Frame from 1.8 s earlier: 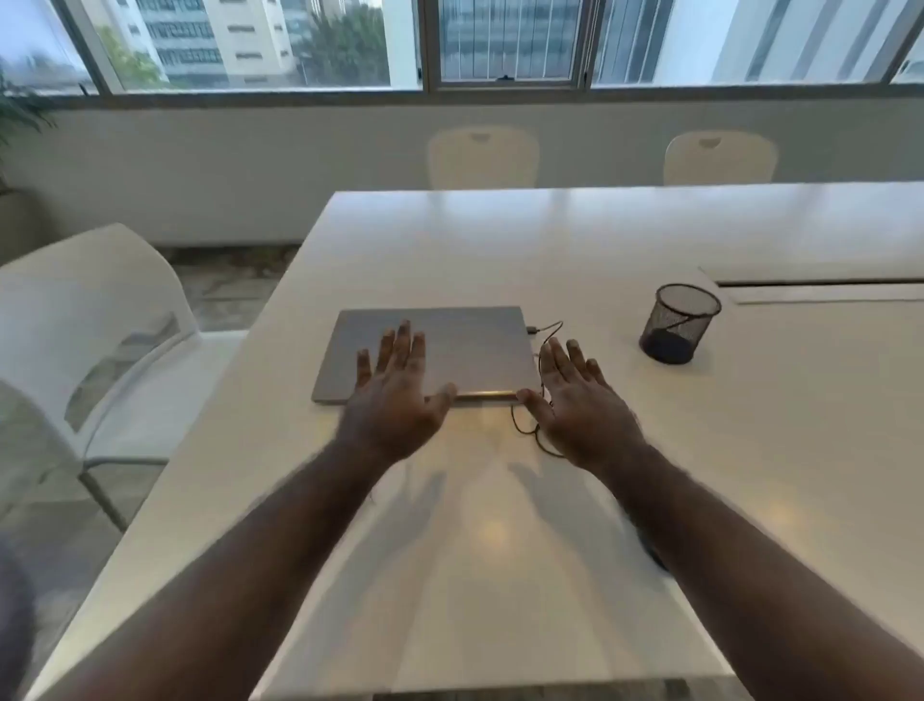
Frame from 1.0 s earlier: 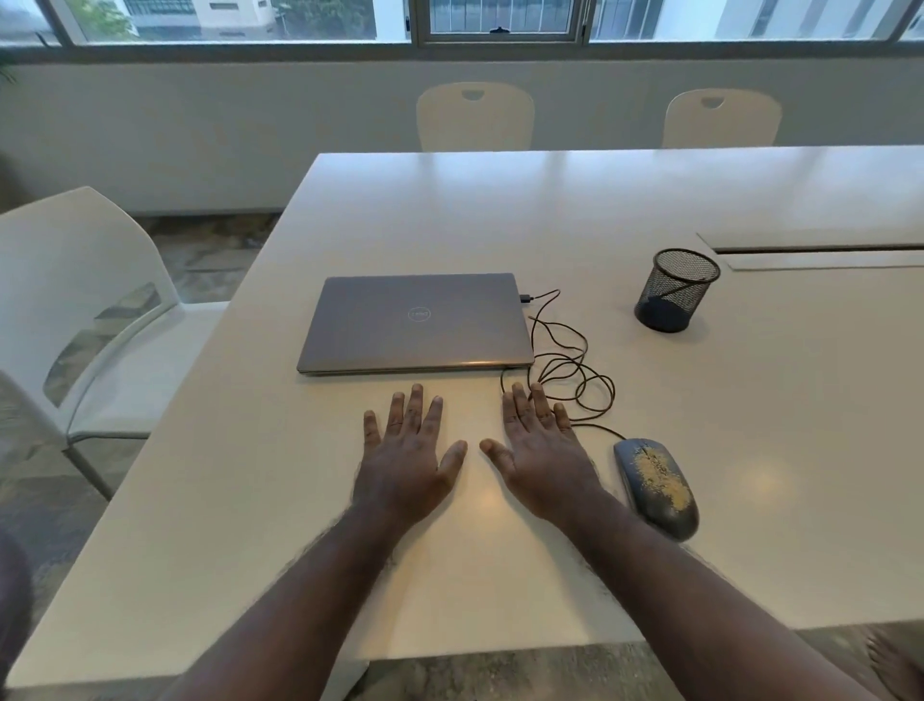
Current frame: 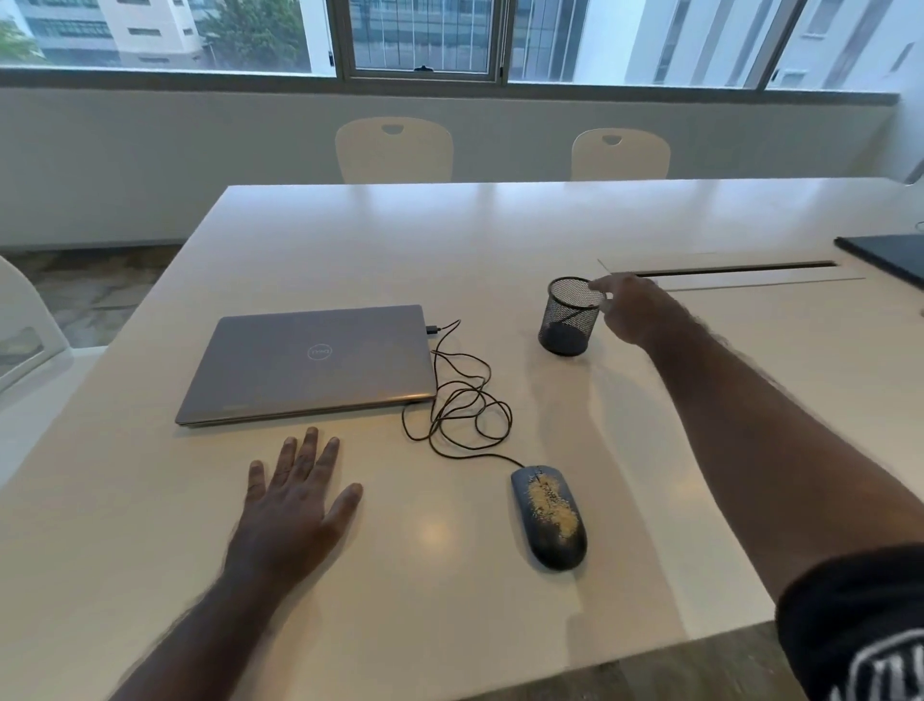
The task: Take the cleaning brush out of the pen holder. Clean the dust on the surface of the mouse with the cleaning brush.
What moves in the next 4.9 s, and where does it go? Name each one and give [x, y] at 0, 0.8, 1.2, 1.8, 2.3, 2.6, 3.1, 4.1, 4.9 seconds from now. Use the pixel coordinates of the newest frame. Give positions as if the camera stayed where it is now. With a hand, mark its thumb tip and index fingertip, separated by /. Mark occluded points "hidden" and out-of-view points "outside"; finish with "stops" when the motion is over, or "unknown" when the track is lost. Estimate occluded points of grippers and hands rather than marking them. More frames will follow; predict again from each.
small blue cleaning brush: [575, 314] [577, 303] [578, 298] [644, 326] [694, 500] [697, 522] [703, 524] [701, 666] outside
dusty dark wired mouse: [549, 516] [549, 516] [549, 516] [549, 516] [549, 516] [549, 516] [552, 514] [568, 659] outside
left hand: [351, 486]/[329, 433] [351, 485]/[329, 432] [350, 486]/[328, 432] [353, 487]/[330, 433] [452, 514]/[427, 450] [558, 573]/[508, 444] [579, 575]/[527, 440] outside/[539, 545] outside/[612, 665]

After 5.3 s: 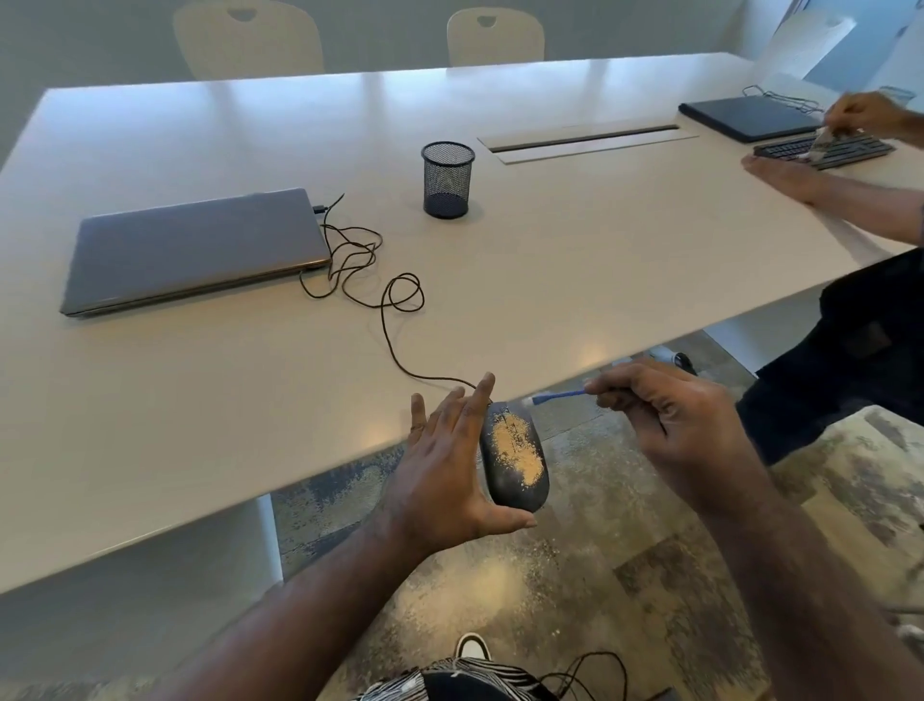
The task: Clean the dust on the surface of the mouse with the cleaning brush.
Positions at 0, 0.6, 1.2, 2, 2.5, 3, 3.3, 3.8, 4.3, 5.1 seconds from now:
small blue cleaning brush: [575, 393] [573, 398] [584, 376] [551, 380] [577, 385] [586, 379] [578, 387] [590, 380] [588, 385] [587, 378]
dusty dark wired mouse: [514, 457] [533, 446] [536, 446] [544, 443] [544, 440] [541, 438] [542, 436] [536, 434] [538, 430] [539, 426]
left hand: [543, 519]/[487, 367] [563, 509]/[507, 357] [565, 510]/[513, 357] [573, 508]/[516, 350] [573, 504]/[519, 349] [569, 499]/[516, 348] [571, 498]/[518, 346] [564, 495]/[512, 345] [565, 490]/[512, 341] [568, 489]/[512, 339]
right hand: [614, 393]/[590, 382] [614, 399]/[588, 388] [624, 372]/[596, 364] [588, 376]/[561, 370] [617, 378]/[588, 371] [629, 377]/[602, 366] [621, 380]/[591, 373] [633, 378]/[605, 368] [629, 388]/[604, 375] [628, 384]/[603, 370]

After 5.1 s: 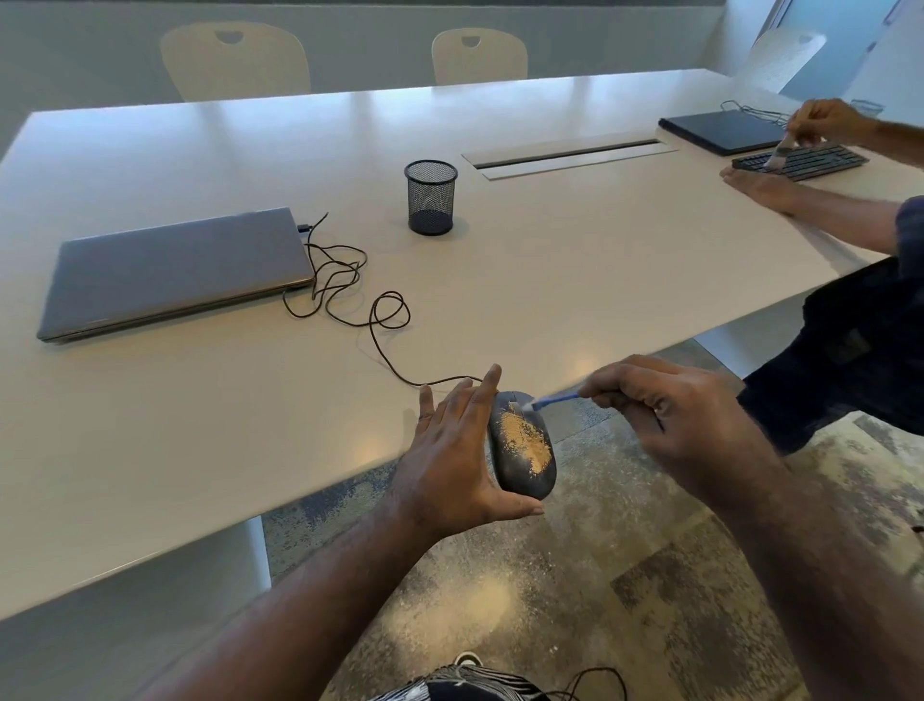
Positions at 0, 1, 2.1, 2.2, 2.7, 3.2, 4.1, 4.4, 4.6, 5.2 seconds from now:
small blue cleaning brush: [566, 396] [564, 396] [572, 407] [570, 414] [582, 420] [583, 409] [591, 429] [594, 431] [601, 424] [601, 431]
dusty dark wired mouse: [521, 445] [521, 442] [515, 440] [514, 439] [511, 433] [509, 431] stops
left hand: [551, 508]/[492, 358] [551, 505]/[491, 356] [545, 501]/[487, 356] [544, 500]/[486, 354] [540, 493]/[479, 351] [538, 487]/[476, 348] [538, 478]/[473, 343] stops
right hand: [607, 402]/[581, 388] [602, 396]/[578, 387] [617, 414]/[590, 397] [611, 421]/[582, 405] [623, 418]/[592, 403] [626, 412]/[599, 395] [630, 421]/[617, 406] [639, 421]/[626, 407] stops

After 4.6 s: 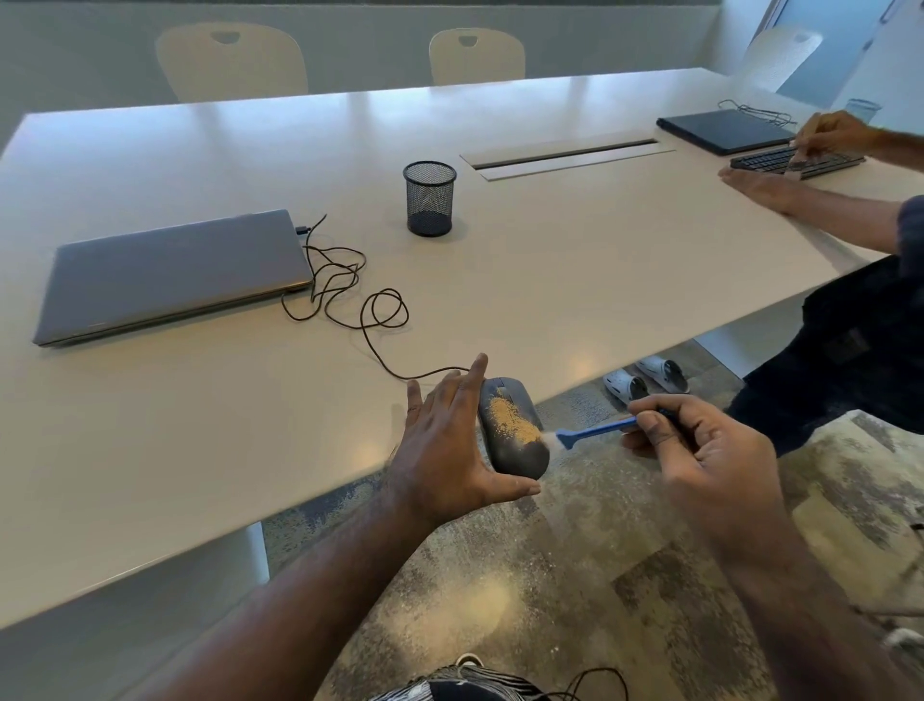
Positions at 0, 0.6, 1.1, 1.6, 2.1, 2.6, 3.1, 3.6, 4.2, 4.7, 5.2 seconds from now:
small blue cleaning brush: [603, 428] [604, 435] [606, 430] [612, 415] [596, 428] [589, 421] [572, 426] [574, 413] [595, 416] [578, 428] [583, 419]
right hand: [646, 419]/[632, 405] [643, 426]/[633, 411] [647, 417]/[638, 406] [656, 405]/[648, 389] [637, 438]/[617, 419] [633, 435]/[611, 414] [617, 443]/[592, 423] [620, 429]/[595, 404] [636, 422]/[613, 400] [617, 416]/[609, 402] [622, 436]/[605, 411]

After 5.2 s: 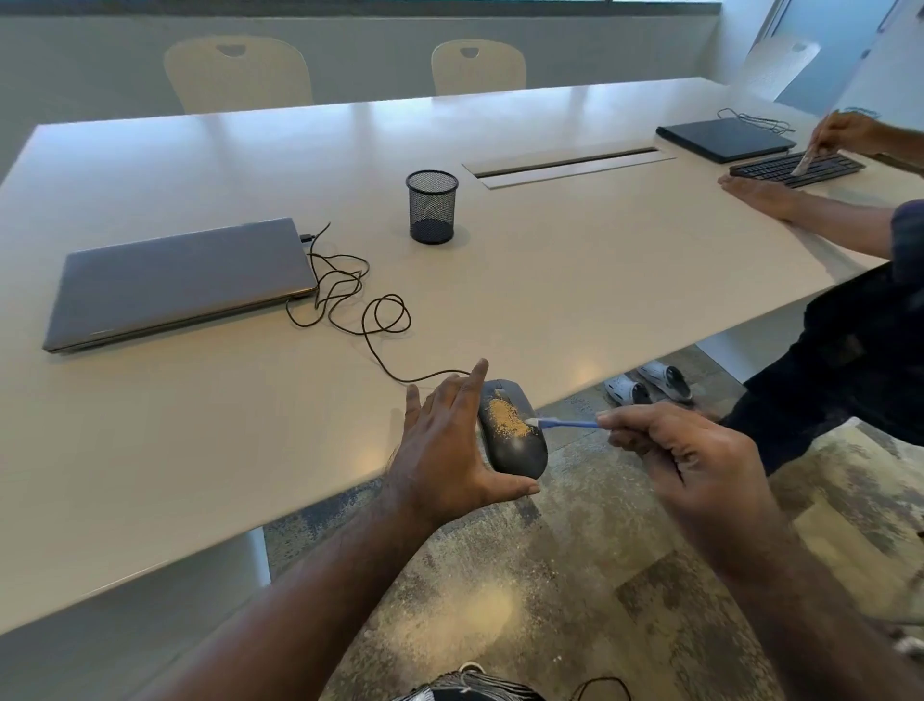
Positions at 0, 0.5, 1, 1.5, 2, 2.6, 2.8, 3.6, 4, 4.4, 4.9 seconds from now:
small blue cleaning brush: [583, 423] [579, 438] [590, 441] [608, 402] [527, 375] [533, 385] [551, 384] [550, 391] [546, 390] [540, 388] [532, 387]
left hand: [541, 485]/[477, 352] [536, 482]/[471, 351] [537, 483]/[471, 352] [542, 486]/[468, 337] [552, 497]/[478, 337] [553, 498]/[485, 341] [552, 505]/[488, 347] [551, 503]/[490, 348] stops
right hand: [622, 440]/[605, 416] [627, 450]/[598, 427] [638, 444]/[612, 423] [647, 400]/[629, 385] [560, 380]/[539, 361] [570, 385]/[545, 375] [586, 378]/[560, 365] [577, 386]/[548, 369] [574, 381]/[544, 366] [568, 381]/[537, 364] [565, 382]/[537, 366]

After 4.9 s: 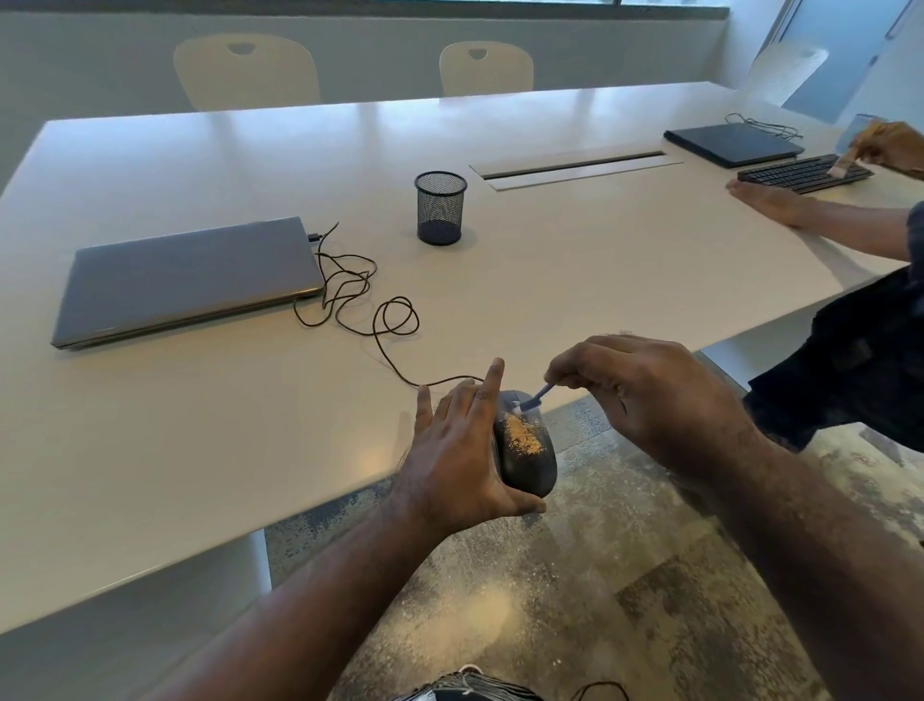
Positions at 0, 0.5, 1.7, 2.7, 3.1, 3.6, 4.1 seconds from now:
small blue cleaning brush: [543, 392] [546, 398] [579, 409] [593, 415] [594, 415] [612, 390] [580, 413]
right hand: [576, 387]/[549, 371] [584, 400]/[557, 384] [616, 414]/[590, 395] [633, 398]/[623, 384] [635, 396]/[626, 384] [649, 376]/[642, 364] [617, 406]/[605, 385]

